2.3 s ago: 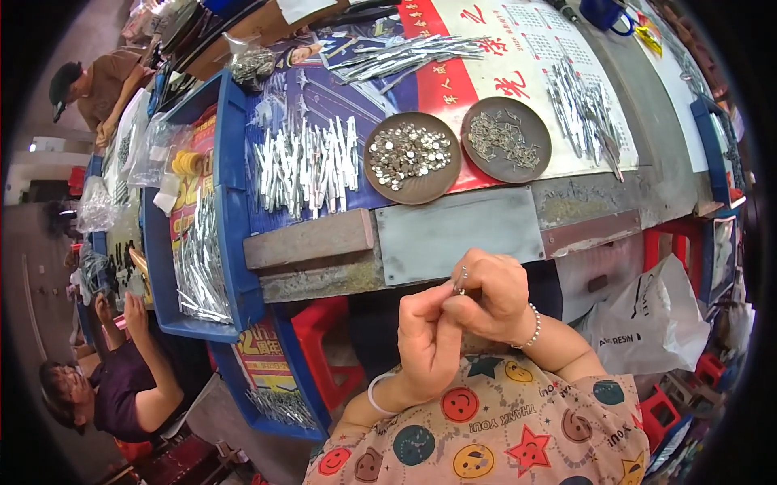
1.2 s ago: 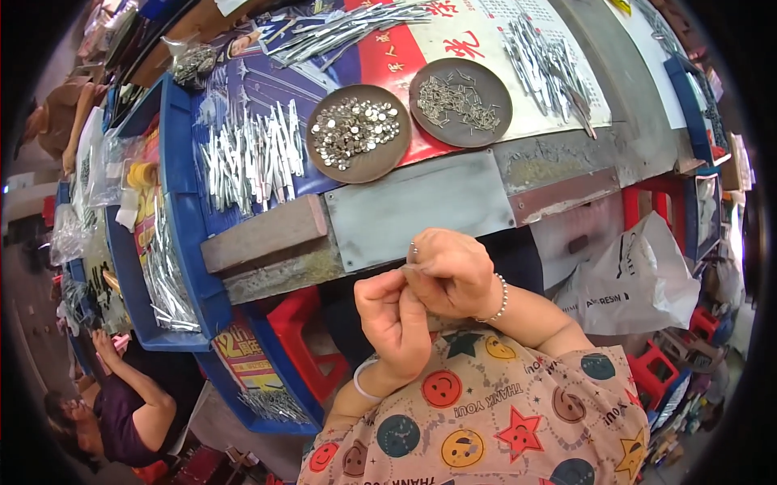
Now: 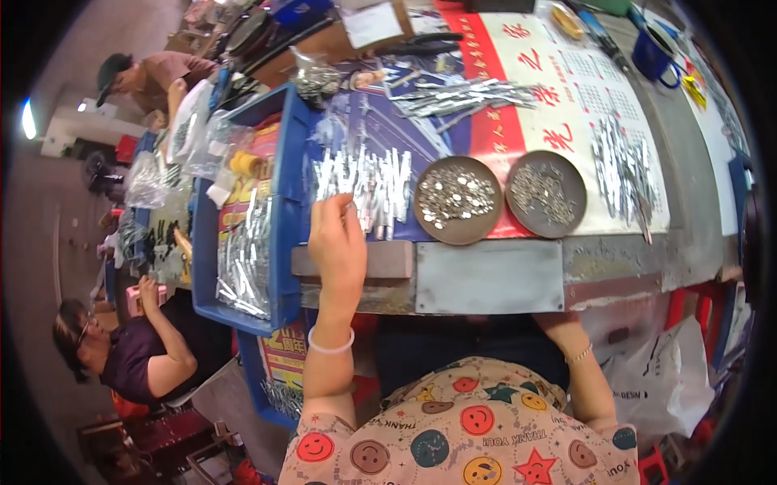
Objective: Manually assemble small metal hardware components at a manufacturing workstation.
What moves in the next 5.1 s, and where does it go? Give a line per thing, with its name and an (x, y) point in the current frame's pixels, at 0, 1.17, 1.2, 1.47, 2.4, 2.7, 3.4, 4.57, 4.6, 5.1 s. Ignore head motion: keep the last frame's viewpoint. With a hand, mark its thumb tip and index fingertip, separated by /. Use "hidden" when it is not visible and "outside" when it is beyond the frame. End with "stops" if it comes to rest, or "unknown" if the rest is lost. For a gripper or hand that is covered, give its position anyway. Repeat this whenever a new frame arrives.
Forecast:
thin silver metal strip: hidden hidden hidden hidden hidden hidden (523, 90) (472, 331) (472, 335) (470, 352)
left hand: (350, 210)/(347, 201) (230, 161)/(229, 162) (229, 161)/(228, 161) (208, 161)/(206, 160) outside (558, 367)/(564, 320) (515, 112)/(518, 99) (462, 335)/(475, 328) (463, 340)/(475, 334) (459, 357)/(469, 355)
right hand: (535, 297)/(535, 285) (495, 346)/(494, 320) (495, 346)/(494, 320) (496, 342)/(496, 316) (504, 392)/(504, 363) (627, 346)/(540, 280) (562, 293)/(573, 282) (592, 244)/(595, 236) (593, 239)/(596, 232) (576, 216)/(579, 202)

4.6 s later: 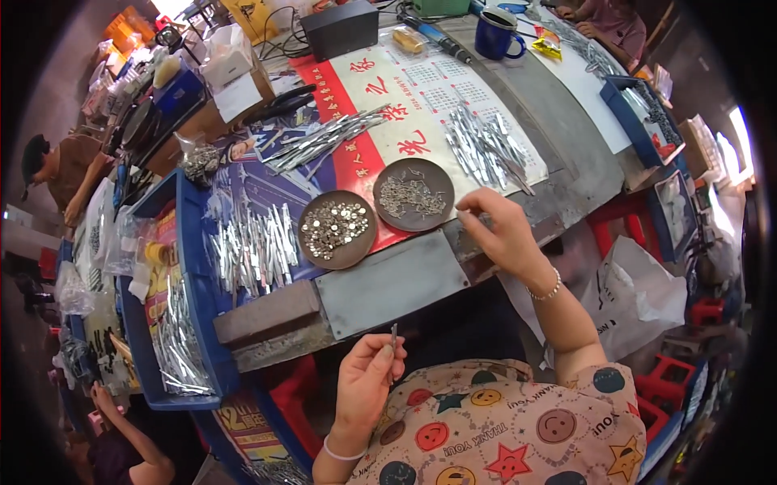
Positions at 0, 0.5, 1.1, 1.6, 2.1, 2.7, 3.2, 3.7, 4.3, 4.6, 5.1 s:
thin silver metal strip: (393, 342) (399, 358) (379, 339) (378, 324) (381, 311) (380, 309) (403, 318) (405, 325) (401, 322) (396, 323) (407, 335)
left hand: (386, 350)/(395, 340) (392, 366)/(400, 361) (374, 350)/(382, 344) (374, 334)/(381, 327) (374, 320)/(387, 311) (379, 322)/(384, 323) (399, 331)/(401, 336) (398, 336)/(403, 340) (395, 332)/(400, 338) (392, 335)/(394, 340) (403, 348)/(405, 349)
right hand: (467, 215)/(467, 208) (447, 205)/(444, 192) (422, 191)/(428, 186) (417, 180)/(425, 177) (389, 307)/(397, 301) (391, 314)/(397, 304) (407, 318)/(412, 312) (401, 332)/(412, 319) (404, 323)/(404, 321) (402, 326)/(400, 322) (407, 342)/(401, 336)

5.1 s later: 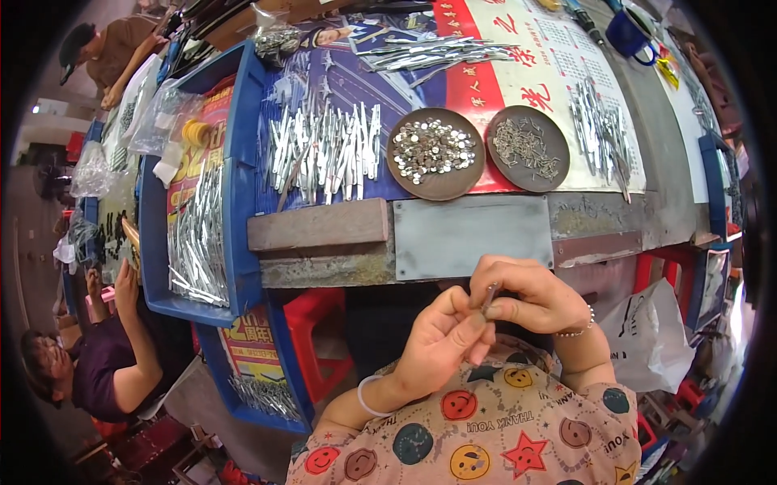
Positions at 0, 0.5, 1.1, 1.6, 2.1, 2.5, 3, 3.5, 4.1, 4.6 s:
thin silver metal strip: (487, 303) (433, 289) (406, 268) (436, 263) (466, 269) (473, 273) (476, 289) (460, 279) (472, 273) (475, 267)
left hand: (477, 316)/(477, 318) (429, 307)/(441, 290) (402, 284)/(409, 270) (435, 278)/(439, 264) (462, 286)/(464, 261) (468, 293)/(471, 269) (468, 309)/(470, 294) (458, 301)/(456, 276) (470, 301)/(467, 289) (471, 290)/(472, 271)
right hand: (487, 312)/(481, 303) (457, 221)/(444, 194) (441, 210)/(440, 196) (476, 276)/(479, 270) (482, 284)/(487, 278) (479, 286)/(487, 280) (478, 302)/(485, 288) (462, 291)/(474, 284) (466, 281)/(478, 281) (474, 275)/(484, 271)

